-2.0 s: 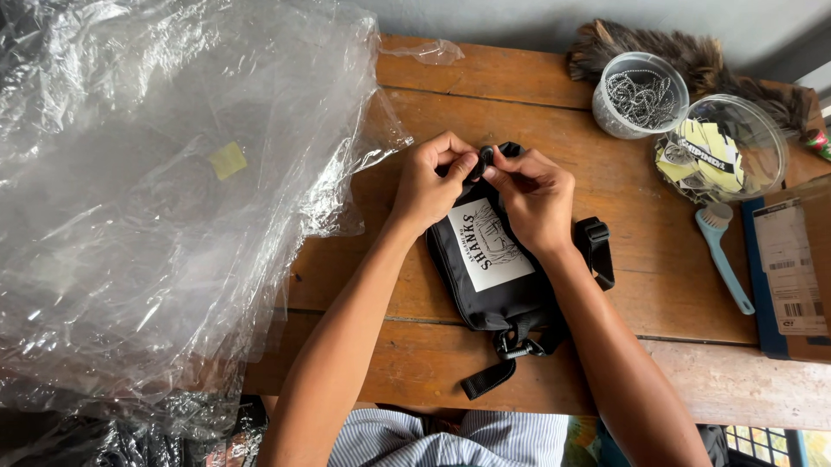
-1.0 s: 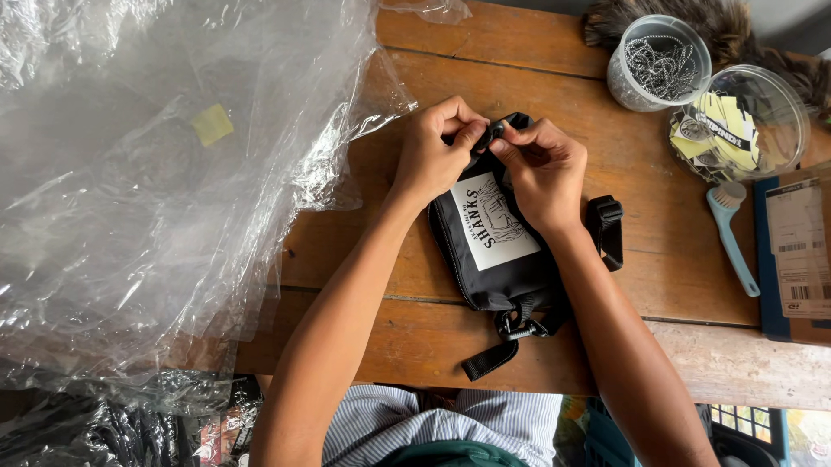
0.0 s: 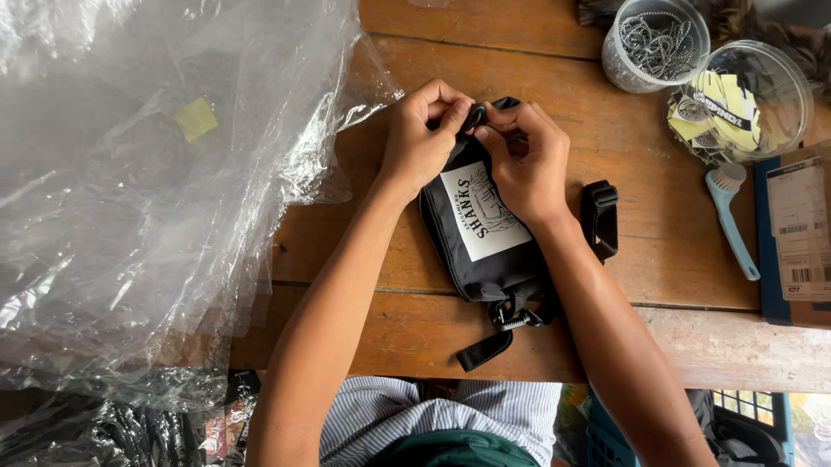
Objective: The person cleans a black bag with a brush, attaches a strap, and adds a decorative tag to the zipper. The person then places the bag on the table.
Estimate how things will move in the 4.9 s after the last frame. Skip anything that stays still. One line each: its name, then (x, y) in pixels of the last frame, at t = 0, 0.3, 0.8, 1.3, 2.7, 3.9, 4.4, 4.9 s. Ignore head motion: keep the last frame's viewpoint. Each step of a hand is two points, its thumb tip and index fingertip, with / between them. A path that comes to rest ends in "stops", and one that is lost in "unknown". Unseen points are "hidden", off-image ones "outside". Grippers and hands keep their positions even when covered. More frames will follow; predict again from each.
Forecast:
black pouch bag with white label and strap: (487, 213) (488, 212) (489, 210) (499, 211) (522, 210) (511, 209) (537, 199) (534, 206)
left hand: (468, 101)/(469, 111) (464, 97)/(472, 97) (463, 96)/(471, 96) (434, 82)/(441, 80) (505, 257)/(506, 247) (533, 240)/(533, 240) (570, 256)/(575, 248) (496, 332)/(526, 281)
right hand: (480, 128)/(486, 123) (483, 123)/(492, 106) (501, 114)/(493, 97) (530, 112)/(529, 97) (589, 334)/(600, 308) (541, 323)/(540, 261) (498, 288)/(512, 248) (497, 267)/(510, 232)

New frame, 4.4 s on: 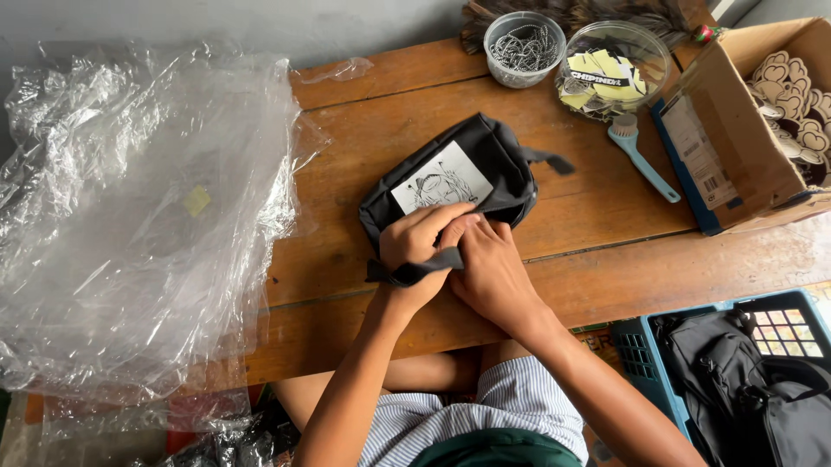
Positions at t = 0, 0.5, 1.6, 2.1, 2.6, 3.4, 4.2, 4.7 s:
black pouch bag with white label and strap: (448, 185) (454, 193) (446, 186) (445, 187) (449, 186) (440, 187) (435, 195) (439, 205)
left hand: (472, 216)/(475, 209) (433, 291)/(438, 241) (422, 217)/(433, 211) (422, 221)/(431, 215) (429, 231)/(440, 222) (413, 233)/(414, 222) (395, 236)/(404, 218) (406, 251)/(406, 233)
right hand: (456, 270)/(454, 233) (458, 257)/(463, 227) (482, 261)/(472, 222) (498, 254)/(467, 220) (435, 257)/(453, 237) (429, 227)/(442, 214) (403, 252)/(433, 251) (414, 239)/(441, 246)

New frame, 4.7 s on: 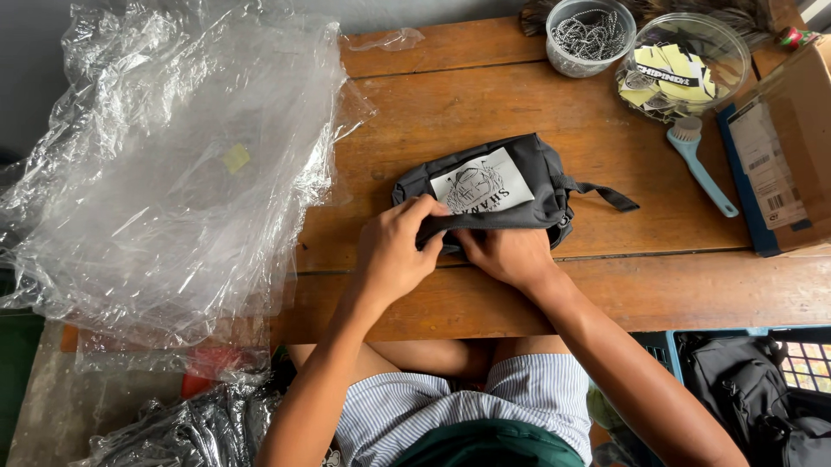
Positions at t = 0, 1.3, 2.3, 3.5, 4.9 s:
black pouch bag with white label and strap: (480, 189) (486, 201) (482, 202) (468, 159) (486, 166)
left hand: (440, 233)/(444, 214) (493, 218)/(484, 164) (489, 230)/(478, 171) (468, 187)/(469, 146) (536, 231)/(536, 214)
right hand: (450, 222)/(476, 233) (485, 197)/(491, 160) (486, 204)/(497, 150) (538, 210)/(560, 191) (550, 224)/(565, 179)

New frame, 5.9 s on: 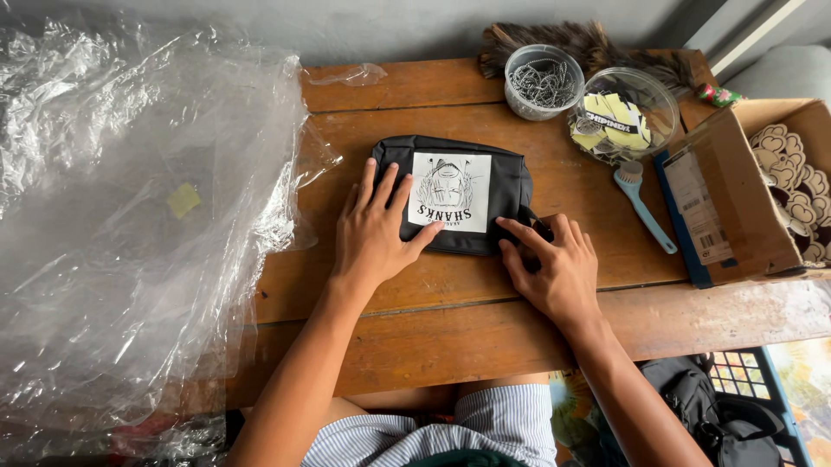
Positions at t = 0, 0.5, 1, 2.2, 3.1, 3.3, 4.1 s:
left hand: (439, 229)/(409, 181) (436, 230)/(404, 183) (416, 253)/(393, 177) (521, 249)/(525, 230) (622, 302)/(589, 300) (659, 291)/(631, 279) (772, 146)/(789, 141)
right hand: (502, 245)/(503, 221) (503, 245)/(496, 235) (509, 246)/(524, 208) (572, 170)/(582, 195) (749, 189)/(751, 166) (745, 189)/(745, 168) (813, 150)/outside

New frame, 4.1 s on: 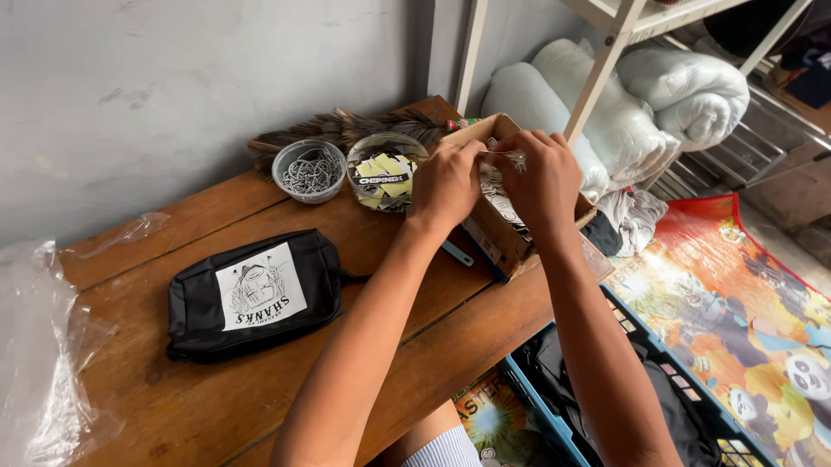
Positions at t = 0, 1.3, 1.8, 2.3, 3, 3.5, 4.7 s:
white skull-shaped tag: (497, 160) (242, 232) (243, 233) (239, 232) (244, 228) (256, 306) (252, 312)
left hand: (472, 163)/(482, 154) (241, 255)/(231, 248) (242, 254)/(234, 247) (237, 254)/(231, 247) (239, 248)/(241, 250) (235, 305)/(231, 285) (263, 318)/(224, 311)
right hand: (494, 157)/(498, 149) (313, 195)/(311, 184) (288, 190)/(281, 182) (292, 171)/(295, 169) (261, 84)/(274, 99) (261, 287)/(239, 272) (258, 295)/(257, 300)

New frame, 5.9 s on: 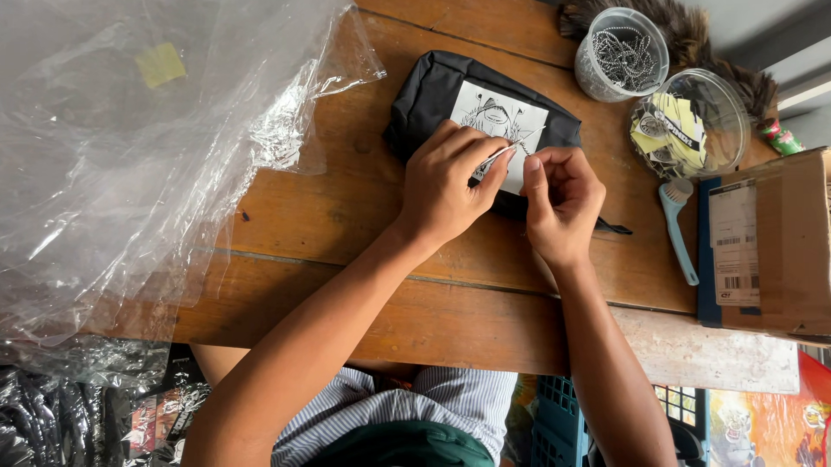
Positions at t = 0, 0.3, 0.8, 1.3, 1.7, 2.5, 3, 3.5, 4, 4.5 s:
white skull-shaped tag: (492, 158) (498, 156) (506, 160) (502, 159) (503, 156) (502, 156) (505, 156) (504, 158) (511, 156) (513, 162)
small metal ball chain: (523, 149) (526, 145) (532, 145) (529, 143) (529, 141) (529, 141) (530, 140) (531, 142) (535, 137) (534, 148)
left hand: (508, 151)/(508, 146) (508, 151)/(509, 146) (513, 154)/(516, 150) (511, 154)/(515, 149) (511, 151)/(514, 147) (511, 151)/(512, 147) (511, 152)/(512, 147) (511, 154)/(517, 148) (511, 150)/(528, 141) (511, 155)/(529, 148)
right hand: (533, 157)/(527, 163) (530, 158)/(525, 164) (533, 157)/(528, 161) (533, 157)/(529, 156) (525, 160)/(526, 158) (531, 157)/(530, 158) (529, 157)/(529, 158) (530, 154)/(530, 154) (528, 155)/(544, 138) (526, 158)/(547, 128)

